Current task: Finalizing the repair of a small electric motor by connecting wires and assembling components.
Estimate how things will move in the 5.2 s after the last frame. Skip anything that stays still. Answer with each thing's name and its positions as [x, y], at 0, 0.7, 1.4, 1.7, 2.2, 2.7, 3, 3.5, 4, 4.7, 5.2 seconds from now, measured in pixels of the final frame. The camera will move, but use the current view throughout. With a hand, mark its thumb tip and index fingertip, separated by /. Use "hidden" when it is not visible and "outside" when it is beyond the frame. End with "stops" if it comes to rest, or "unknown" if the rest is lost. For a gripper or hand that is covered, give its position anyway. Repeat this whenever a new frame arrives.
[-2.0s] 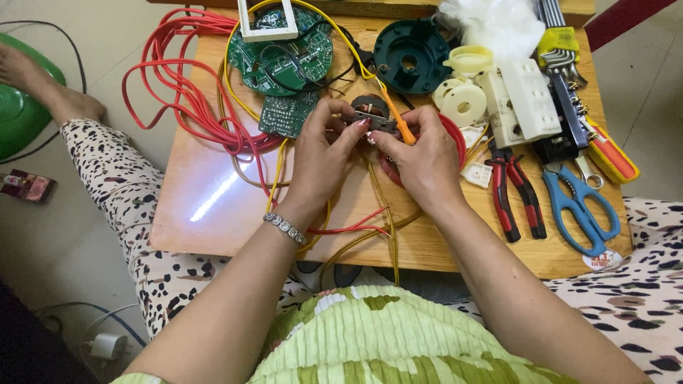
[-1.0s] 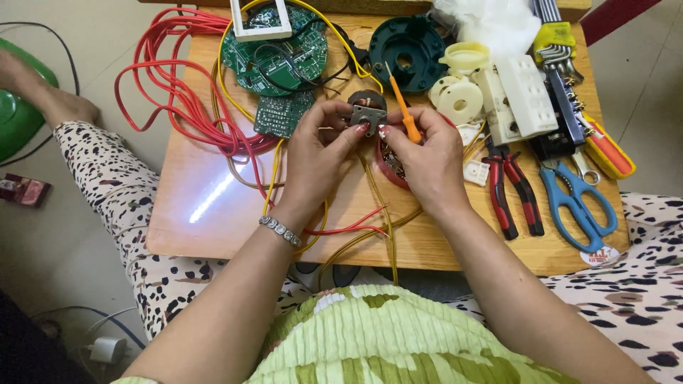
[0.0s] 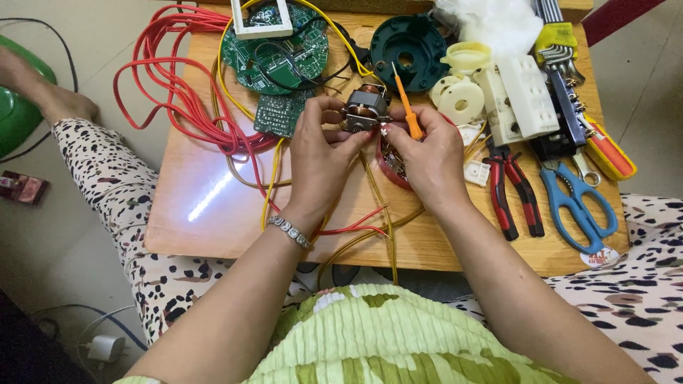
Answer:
grey motor stator with copper coils: [366, 103] [364, 104] [367, 104] [370, 104] [371, 105] [368, 107] [369, 108] [369, 109] [355, 119] [344, 111] [364, 121]
metal motor end bracket: hidden hidden hidden hidden hidden hidden hidden hidden [373, 111] [370, 106] [386, 132]
motor rotor with shaft and bracket: [362, 119] [356, 116] [361, 117] [367, 115] [370, 121] [365, 124] [365, 126] [365, 126] [344, 131] [329, 122] hidden
orange screwdriver: [407, 103] [393, 115] [400, 109] [412, 99] [421, 95] [403, 104] [403, 104] [403, 105] [398, 118] [389, 106] [395, 99]
left hand: [371, 134]/[339, 104] [374, 130]/[339, 95] [362, 126]/[344, 98] [364, 125]/[350, 95] [371, 135]/[355, 91] [376, 139]/[358, 93] [377, 142]/[356, 96] [375, 143]/[356, 99] [385, 153]/[349, 97] [364, 131]/[338, 90] [370, 130]/[351, 80]
right hand: [388, 132]/[396, 116] [387, 139]/[381, 125] [381, 139]/[386, 125] [396, 123]/[394, 121] [402, 117]/[398, 120] [376, 125]/[395, 123] [375, 126]/[397, 123] [376, 126]/[396, 125] [379, 119]/[378, 134] [393, 120]/[395, 100] [390, 105]/[386, 137]

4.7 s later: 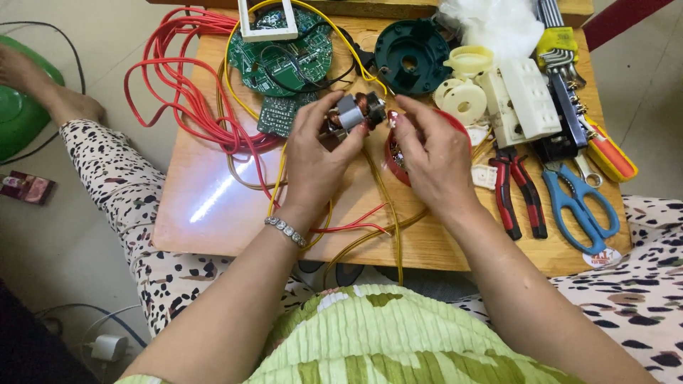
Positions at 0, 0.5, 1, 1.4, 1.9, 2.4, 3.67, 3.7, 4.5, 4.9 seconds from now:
grey motor stator with copper coils: [348, 112] [368, 122] [355, 124] [366, 126] [362, 126] [364, 129] [369, 132] [369, 132] [367, 122] [373, 115]
metal motor end bracket: [374, 107] [390, 132] [371, 120] [386, 120] [378, 123] [382, 131] [381, 127] [382, 127] [389, 127] [396, 119]
left hand: [368, 131]/[342, 91] [374, 131]/[356, 81] [365, 127]/[360, 91] [395, 167]/[375, 88] [392, 164]/[366, 92] [387, 166]/[371, 99] [366, 136]/[374, 103] [366, 135]/[374, 104] [359, 125]/[362, 91] [359, 148]/[368, 92]
right hand: [396, 121]/[398, 101] [394, 106]/[390, 138] [365, 133]/[377, 114] [387, 132]/[398, 110] [376, 133]/[387, 110] [367, 147]/[379, 104] [372, 140]/[391, 121] [371, 140]/[391, 122] [371, 152]/[393, 100] [379, 140]/[405, 107]

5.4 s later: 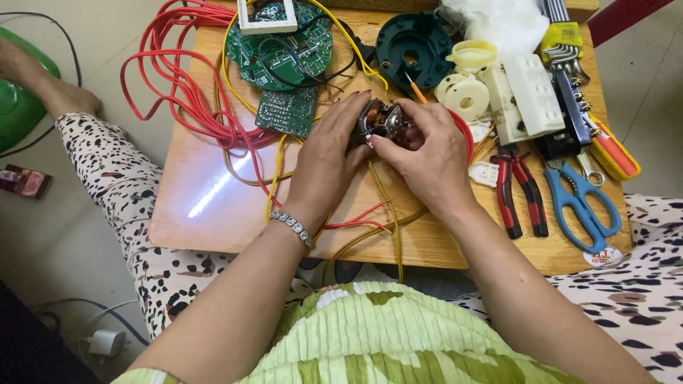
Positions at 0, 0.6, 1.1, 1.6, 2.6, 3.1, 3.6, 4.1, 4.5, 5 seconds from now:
grey motor stator with copper coils: [369, 117] [369, 117] [365, 116] [363, 112] [367, 117] [368, 121] [381, 127] [326, 101] [352, 115] [348, 116]
metal motor end bracket: [394, 121] [396, 119] [451, 95] [470, 93] [491, 97] stops
motor rotor with shaft and bracket: hidden hidden [369, 112] [366, 107] [372, 111] [377, 118] [390, 131] [336, 104] [365, 127] [362, 120]
left hand: [372, 152]/[368, 91] [374, 154]/[369, 94] [373, 143]/[355, 91] [374, 136]/[353, 89] [379, 141]/[358, 94] [371, 155]/[366, 94] [372, 156]/[378, 98] [344, 101]/[315, 77] [356, 117]/[336, 101] [355, 116]/[331, 88]
right hand: [375, 144]/[401, 104] [376, 137]/[405, 98] [432, 116]/[464, 67] [456, 118]/[486, 72] [478, 116]/[509, 74] [399, 119]/[420, 86] [368, 147]/[397, 104] [373, 131]/[383, 99] [353, 154]/[374, 106] [356, 150]/[377, 97]

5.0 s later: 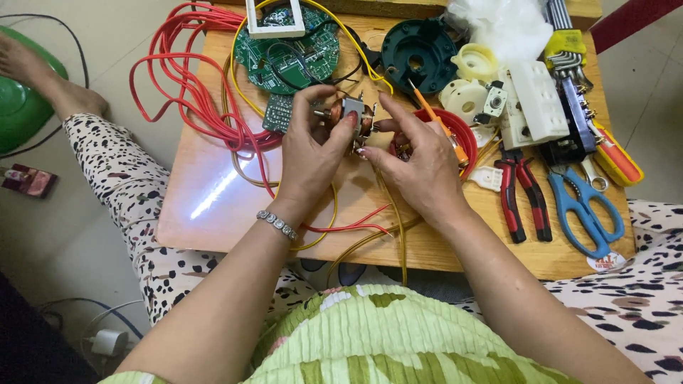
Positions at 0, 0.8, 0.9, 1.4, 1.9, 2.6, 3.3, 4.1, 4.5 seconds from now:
motor rotor with shaft and bracket: [365, 122] [375, 124] [377, 124] [376, 126] [377, 125] [431, 91] [465, 76] [442, 76] [438, 76]
left hand: [358, 118]/[335, 90] [363, 119]/[361, 97] [363, 119]/[363, 96] [366, 121]/[364, 95] [350, 113]/[352, 91] [340, 104]/[343, 85] [345, 113]/[349, 93] stops
right hand: [359, 151]/[380, 99] [357, 161]/[380, 100] [359, 162]/[383, 101] [362, 163]/[382, 105] [369, 156]/[393, 100] [411, 115]/[461, 78] [450, 107]/[494, 48] [451, 104]/[465, 66] [459, 101]/[457, 78]

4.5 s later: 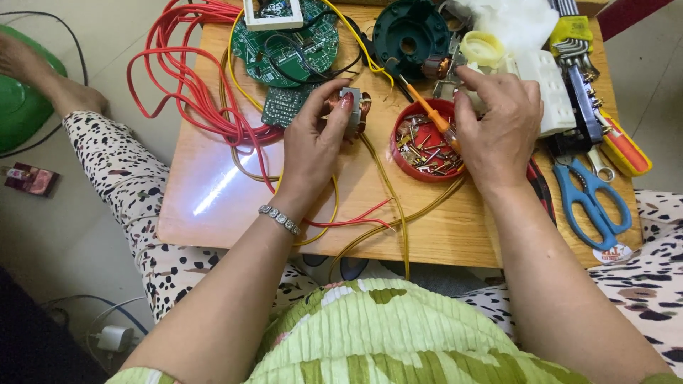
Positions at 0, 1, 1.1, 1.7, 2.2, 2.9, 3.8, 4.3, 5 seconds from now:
grey motor stator with copper coils: [352, 109] [371, 98] stops
bundle of red wire: [197, 87] [197, 87] [197, 87] [197, 87] [197, 87] [181, 77] [184, 86] [188, 73] [180, 82]
yellow wire: [239, 90] [239, 90] [239, 90] [239, 90] [239, 90] [239, 90] [325, 143] [352, 137] [352, 137]
left hand: [348, 107]/[350, 83] [377, 122]/[379, 67] [374, 126]/[377, 71] [361, 145]/[362, 53] [354, 144]/[357, 80] [241, 108]/[230, 86] [275, 89]/[270, 64] [189, 85]/[189, 80] [231, 115]/[222, 105]
right hand: [464, 94]/[462, 70] [446, 104]/[441, 91] [447, 105]/[440, 93] [441, 110]/[435, 99] [436, 116]/[428, 105] [433, 119]/[427, 107] [384, 119]/[358, 109] [418, 98]/[385, 88] [387, 116]/[378, 96]

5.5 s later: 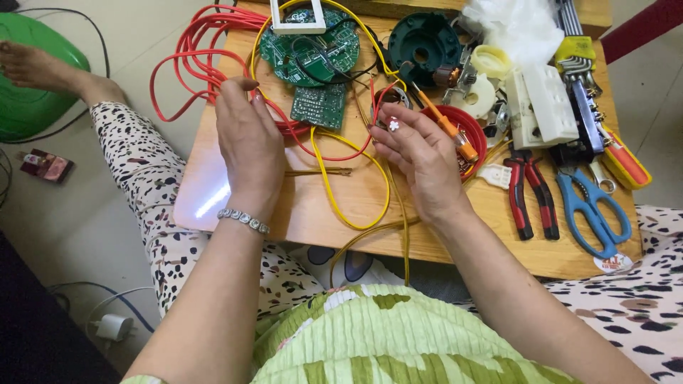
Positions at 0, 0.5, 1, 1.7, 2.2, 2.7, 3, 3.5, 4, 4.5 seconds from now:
bundle of red wire: [208, 77] [203, 80] [202, 80] [218, 68] [224, 60] [224, 59] [225, 58] [231, 63] [225, 65] [245, 71]
left hand: [256, 98]/[254, 81] [248, 82]/[252, 90] [281, 107]/[275, 88] [276, 96]/[277, 89] [261, 85]/[266, 92] [264, 80]/[270, 85] [270, 82]/[276, 86] [266, 78]/[283, 86] [257, 82]/[277, 88] [328, 110]/[332, 102]
right hand: [394, 124]/[388, 103] [352, 149]/[348, 126] [297, 163]/[292, 122] [297, 170]/[287, 152] [300, 166]/[288, 150] [307, 169]/[295, 144] [308, 173]/[297, 146] [305, 153]/[295, 145] [325, 133]/[318, 147] [368, 89]/[351, 101]

